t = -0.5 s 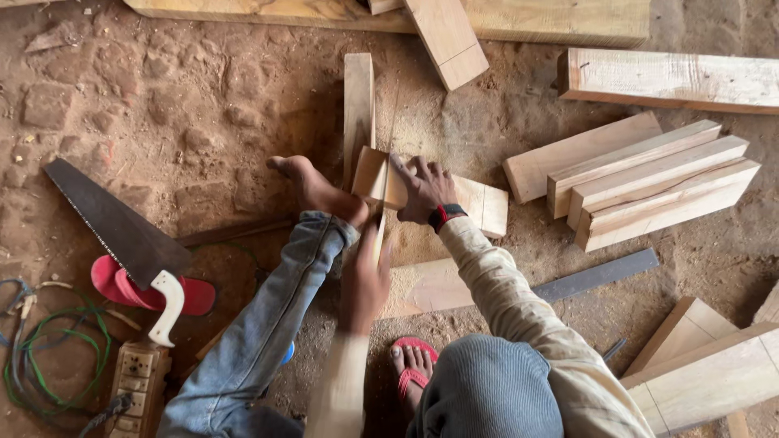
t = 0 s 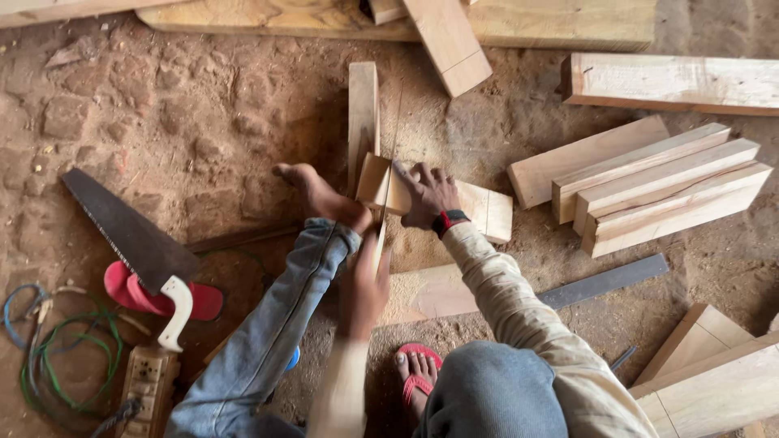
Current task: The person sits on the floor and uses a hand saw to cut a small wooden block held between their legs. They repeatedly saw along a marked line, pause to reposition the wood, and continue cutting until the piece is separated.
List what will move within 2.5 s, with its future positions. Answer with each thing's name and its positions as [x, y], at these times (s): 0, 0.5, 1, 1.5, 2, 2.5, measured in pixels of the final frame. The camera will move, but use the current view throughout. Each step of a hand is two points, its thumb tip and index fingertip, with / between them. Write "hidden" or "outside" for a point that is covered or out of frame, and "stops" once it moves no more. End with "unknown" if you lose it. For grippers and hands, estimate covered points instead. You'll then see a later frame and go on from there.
hand saw with thin blade and light wooden handle: [388, 183] [368, 295] [376, 249] [396, 144] [380, 239] [366, 315]
left hand: [387, 252]/[378, 231] [365, 372]/[357, 349] [315, 170]/[305, 162] [382, 207]/[364, 185] [338, 178]/[330, 168] [328, 155]/[318, 145]

